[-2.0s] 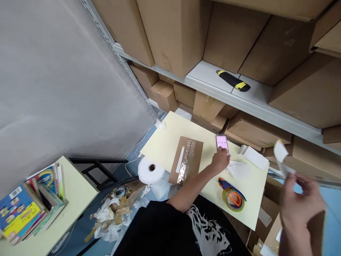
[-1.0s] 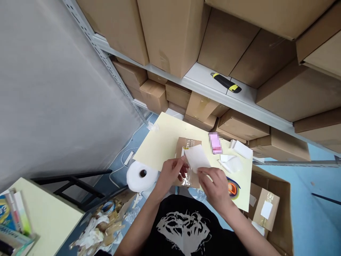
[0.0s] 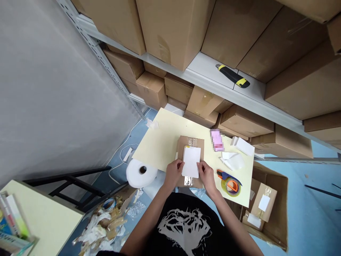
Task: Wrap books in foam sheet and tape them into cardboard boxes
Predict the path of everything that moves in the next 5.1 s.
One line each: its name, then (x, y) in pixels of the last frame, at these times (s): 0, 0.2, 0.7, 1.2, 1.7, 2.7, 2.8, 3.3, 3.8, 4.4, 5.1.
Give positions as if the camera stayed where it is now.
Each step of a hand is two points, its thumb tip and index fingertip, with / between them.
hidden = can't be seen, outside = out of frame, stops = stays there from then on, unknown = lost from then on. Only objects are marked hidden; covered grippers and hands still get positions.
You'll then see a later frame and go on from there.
white shipping label: (191, 161) (191, 161) (190, 162) (190, 162) (191, 159) (253, 189) (287, 204) (322, 221) hidden hidden hidden
small taped cardboard box: (190, 162) (190, 162) (190, 162) (190, 162) (190, 162) (252, 188) (285, 205) (306, 211) hidden hidden hidden
left hand: (183, 162)/(184, 167) (182, 162)/(183, 167) (182, 163)/(182, 166) (182, 160)/(184, 155) (186, 157)/(189, 146) (254, 222)/(251, 193) (294, 239)/(291, 207) (251, 196)/(249, 188) (223, 203)/(223, 188) outside outside
right hand: (198, 162)/(198, 170) (198, 162)/(197, 168) (197, 162)/(197, 167) (196, 160)/(196, 155) (189, 169)/(191, 157) (285, 221)/(275, 206) (335, 247)/(316, 228) (298, 234)/(291, 228) (260, 190)/(254, 181) outside outside

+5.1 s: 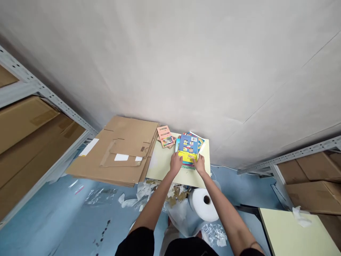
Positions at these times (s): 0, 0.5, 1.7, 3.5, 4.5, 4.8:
small stack of yellow and blue cartoon books: (188, 149) (188, 149) (187, 144) (194, 163) (307, 241) outside
left hand: (181, 157)/(180, 153) (183, 150)/(181, 150) (177, 145)/(175, 141) (183, 156)/(186, 158) (291, 224)/(284, 216) (320, 249)/(314, 239)
right hand: (194, 159)/(197, 154) (191, 157)/(195, 153) (193, 147)/(193, 142) (205, 165)/(200, 165) outside outside

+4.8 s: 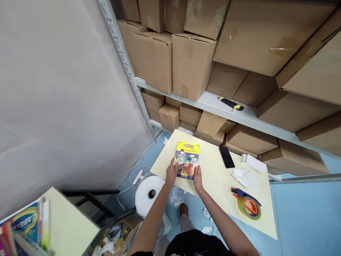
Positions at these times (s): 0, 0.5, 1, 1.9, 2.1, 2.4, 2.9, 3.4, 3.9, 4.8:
white foam sheet: (155, 232) (155, 232) (155, 232) (155, 232) (155, 232) (155, 232) (158, 226) (159, 227) (155, 224) (145, 216)
left hand: (176, 163)/(174, 158) (180, 167)/(178, 162) (181, 165)/(179, 159) (155, 237)/(154, 238) (156, 234)/(154, 233) (148, 237)/(151, 235) (149, 231)/(148, 232) (149, 233)/(147, 234) unknown
right hand: (196, 166)/(192, 166) (195, 167)/(195, 165) (194, 170)/(195, 166) (168, 217)/(168, 219) (171, 214)/(170, 214) (172, 208)/(171, 208) (174, 204)/(172, 204) (175, 202)/(174, 203) (173, 202)/(172, 203) (141, 218)/(142, 209)

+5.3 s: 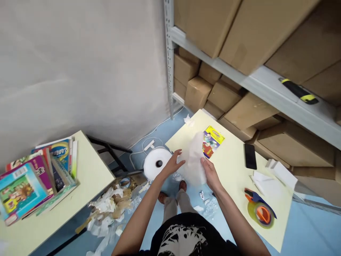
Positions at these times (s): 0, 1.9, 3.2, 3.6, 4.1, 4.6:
small stack of yellow and blue cartoon books: (212, 142) (212, 142) (232, 120) (206, 155) stops
white foam sheet: (193, 161) (193, 161) (198, 151) (189, 146) (187, 147) (186, 150)
left hand: (185, 162)/(183, 152) (193, 137)/(190, 139) (223, 117)/(222, 116) (198, 149)/(197, 150) (197, 158)/(195, 151) (201, 163)/(200, 154)
right hand: (201, 158)/(194, 160) (221, 161)/(215, 165) (206, 160)/(212, 155) (214, 166)/(216, 156) (225, 168)/(233, 163) (231, 173)/(227, 169)

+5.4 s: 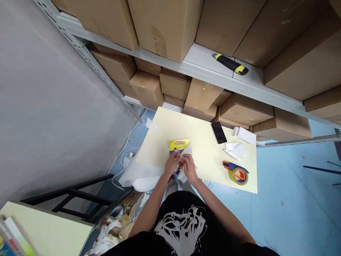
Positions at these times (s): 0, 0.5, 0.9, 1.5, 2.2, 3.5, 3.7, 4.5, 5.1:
small stack of yellow and blue cartoon books: (180, 153) (181, 156) (184, 156) (184, 155) (183, 155) (197, 147) (190, 148) (185, 151) (189, 148)
white foam sheet: (157, 161) (159, 159) (161, 159) (160, 161) (159, 162) (168, 151) (166, 150) (162, 152) (167, 151)
left hand: (178, 154)/(178, 153) (175, 158)/(171, 152) (175, 160)/(172, 152) (176, 160)/(176, 153) (177, 166)/(178, 165) (193, 152)/(196, 147) (184, 148)/(186, 145) (174, 153)/(176, 152) (179, 151)/(182, 149)
right hand: (186, 163)/(179, 158) (220, 161)/(212, 156) (217, 150)/(205, 148) (182, 156)/(184, 150) (185, 160)/(184, 152) (195, 149)/(198, 141) (185, 150)/(190, 139) (194, 153)/(196, 151) (196, 151)/(200, 147)

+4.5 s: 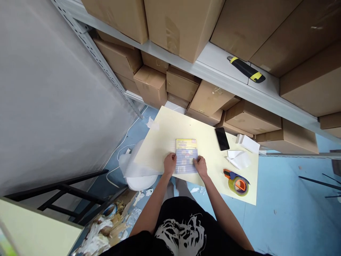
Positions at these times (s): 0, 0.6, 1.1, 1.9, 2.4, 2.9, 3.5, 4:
black and yellow utility knife: (247, 70) (247, 70) (247, 70) (215, 112) (184, 151) (180, 148) (179, 168) (201, 157)
left hand: (175, 157)/(176, 156) (180, 155)/(183, 153) (166, 162)/(168, 160) (161, 151)/(164, 145) (174, 143)/(172, 139) (174, 143)/(172, 140) (174, 141)/(172, 138) (172, 143)/(170, 140)
right hand: (195, 159)/(198, 156) (197, 157)/(201, 152) (230, 127)/(228, 119) (221, 122)/(221, 124) (184, 157)/(186, 156) (181, 156)/(182, 148) (182, 181)/(179, 169) (201, 170)/(200, 159)

